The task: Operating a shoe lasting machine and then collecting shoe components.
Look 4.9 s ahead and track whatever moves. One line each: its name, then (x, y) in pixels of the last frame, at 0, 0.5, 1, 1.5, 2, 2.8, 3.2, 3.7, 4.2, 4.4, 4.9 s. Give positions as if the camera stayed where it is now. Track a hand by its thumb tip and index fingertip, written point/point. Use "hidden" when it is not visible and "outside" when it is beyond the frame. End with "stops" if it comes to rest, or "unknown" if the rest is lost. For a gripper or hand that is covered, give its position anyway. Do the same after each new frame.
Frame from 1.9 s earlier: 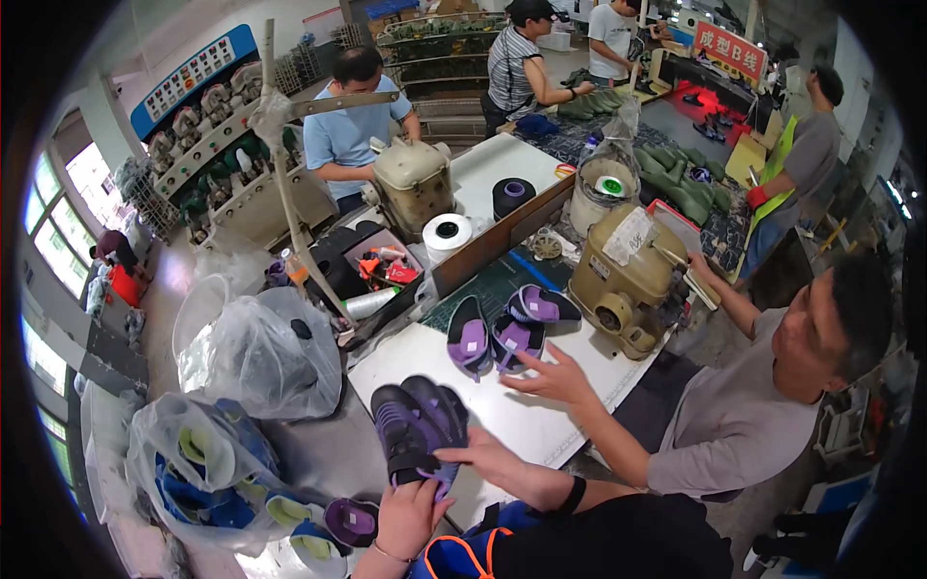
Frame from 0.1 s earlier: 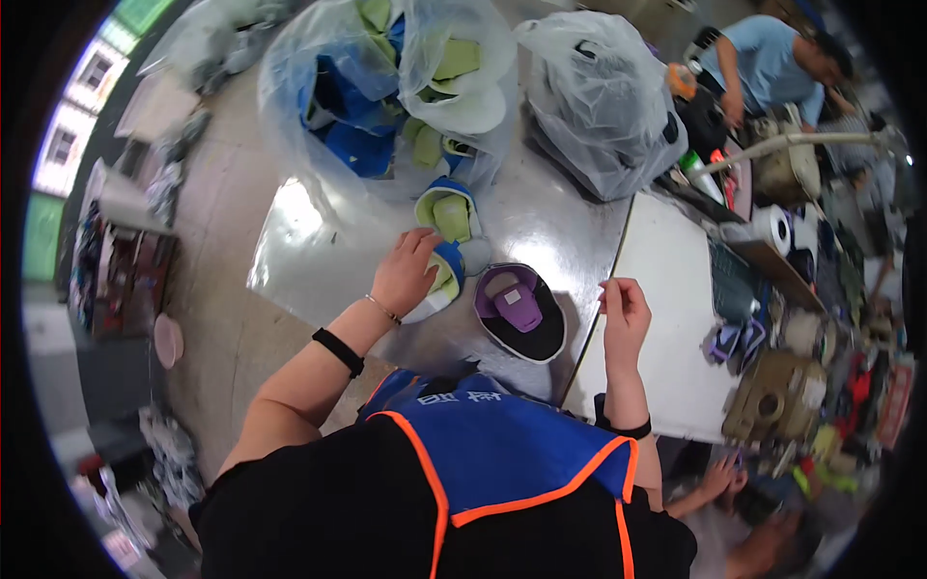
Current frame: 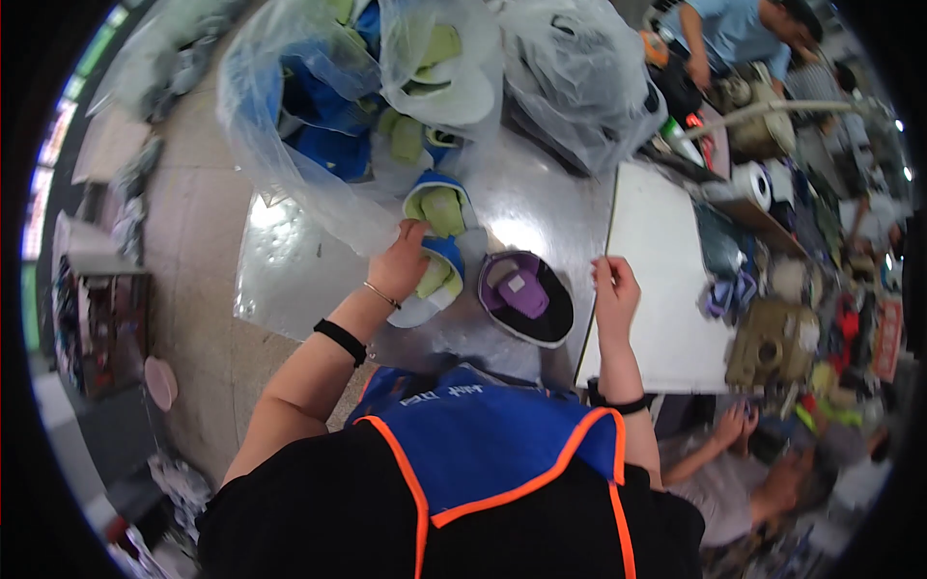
black and purple shoe upper: (524, 298) (538, 295) (527, 424) (560, 416) (543, 421) (743, 363) (743, 363) (743, 363) (751, 399) (753, 391) (762, 348)
left hand: (425, 257)/(428, 230) (409, 288)/(414, 272) (522, 358)/(542, 376) (544, 360)/(562, 353) (540, 348)/(555, 347) (400, 257)/(411, 263) (356, 252)/(366, 256) (341, 244)/(352, 244) (381, 245)/(391, 248) (404, 242)/(413, 242) (474, 246)/(481, 239)
right hand: (599, 265)/(595, 267) (568, 310)/(569, 307) (579, 410)/(583, 399) (549, 442)/(567, 405) (519, 428)/(564, 401) (677, 350)/(667, 346) (630, 356)/(619, 358) (663, 351)/(654, 365) (705, 371)/(714, 402) (700, 369)/(711, 386) (713, 313)/(704, 311)

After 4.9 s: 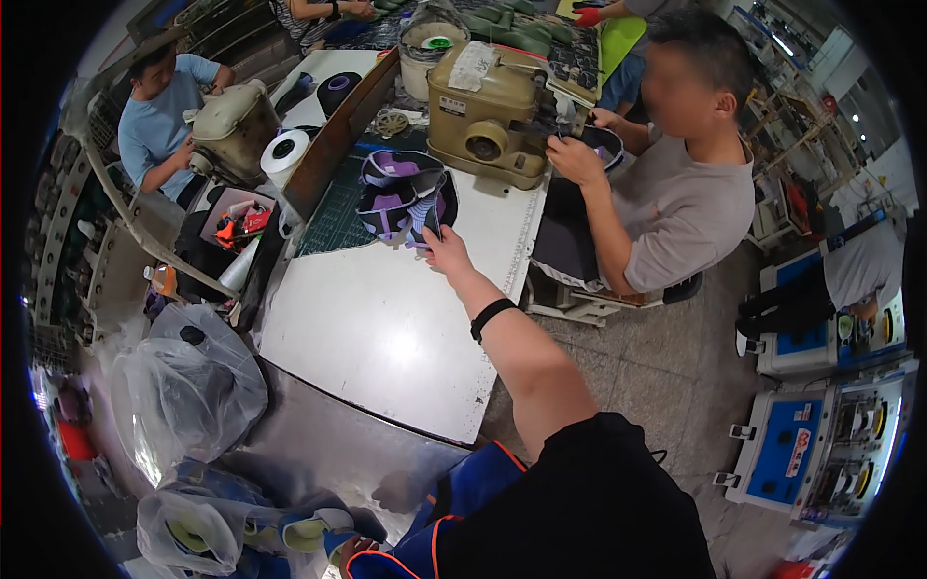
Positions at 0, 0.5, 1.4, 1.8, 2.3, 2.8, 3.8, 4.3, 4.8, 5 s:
black and purple shoe upper: (432, 211) (433, 221) (435, 240) (366, 322) (283, 357) (143, 379) (148, 396) stops
bunch of blue and green shoe uppers: hidden hidden hidden hidden hidden hidden (244, 575) (250, 563) (244, 537) (262, 548)
left hand: (342, 493)/(340, 479) (358, 484)/(352, 467) (390, 474)/(387, 452) (408, 547)/(388, 527) (424, 542)/(389, 528) (431, 538)/(395, 522) outside outside/(272, 576) outside/(255, 554) (253, 576)/(253, 552)
right hand: (422, 228)/(425, 234) (428, 251)/(432, 253) (442, 261)/(440, 265) (433, 312)/(421, 323) (311, 352)/(316, 370) (171, 356)/(186, 367) (264, 556)/(255, 551) (168, 523)/(149, 485) (190, 506)/(171, 485) (197, 506)/(183, 487)

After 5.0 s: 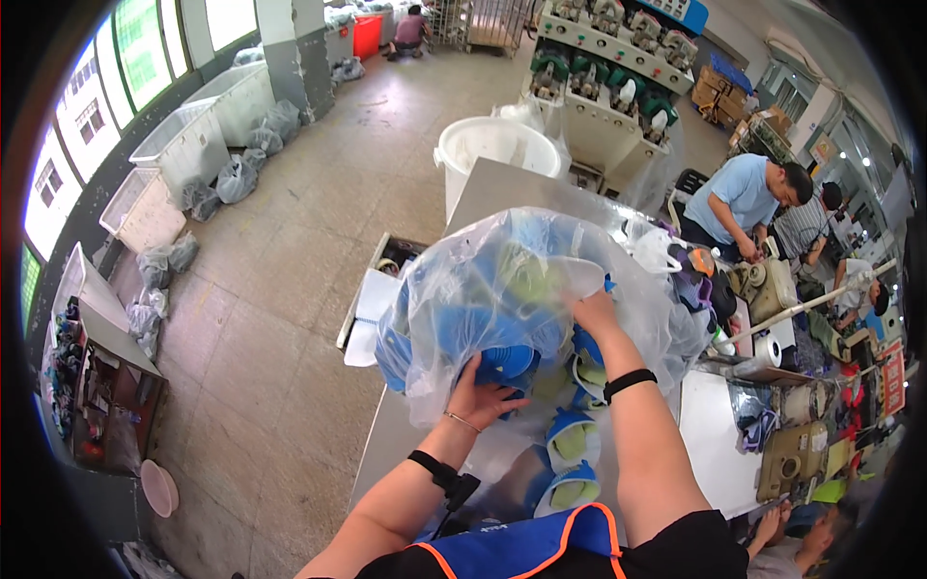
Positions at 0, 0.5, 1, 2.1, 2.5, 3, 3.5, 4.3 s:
bunch of blue and green shoe uppers: (503, 365) (503, 370) (502, 364) (462, 472) (490, 496) (498, 484) (498, 485) (506, 484)
bunch of blue and green shoe uppers: (587, 333) (587, 336) (589, 349) (577, 475) (654, 453) (604, 462) (586, 439) (593, 434)
left hand: (478, 354)/(504, 357) (485, 359)/(505, 363) (488, 350)/(511, 348) (477, 500)/(495, 497) (494, 503)/(507, 505) (505, 489)/(519, 494) (515, 488)/(524, 492) (514, 492)/(524, 496)
right hand: (563, 294)/(571, 273) (577, 291)/(591, 274) (567, 305)/(569, 291) (575, 509)/(588, 493) (661, 473)/(663, 460) (617, 483)/(610, 468) (595, 450)/(583, 443) (582, 457)/(571, 449)

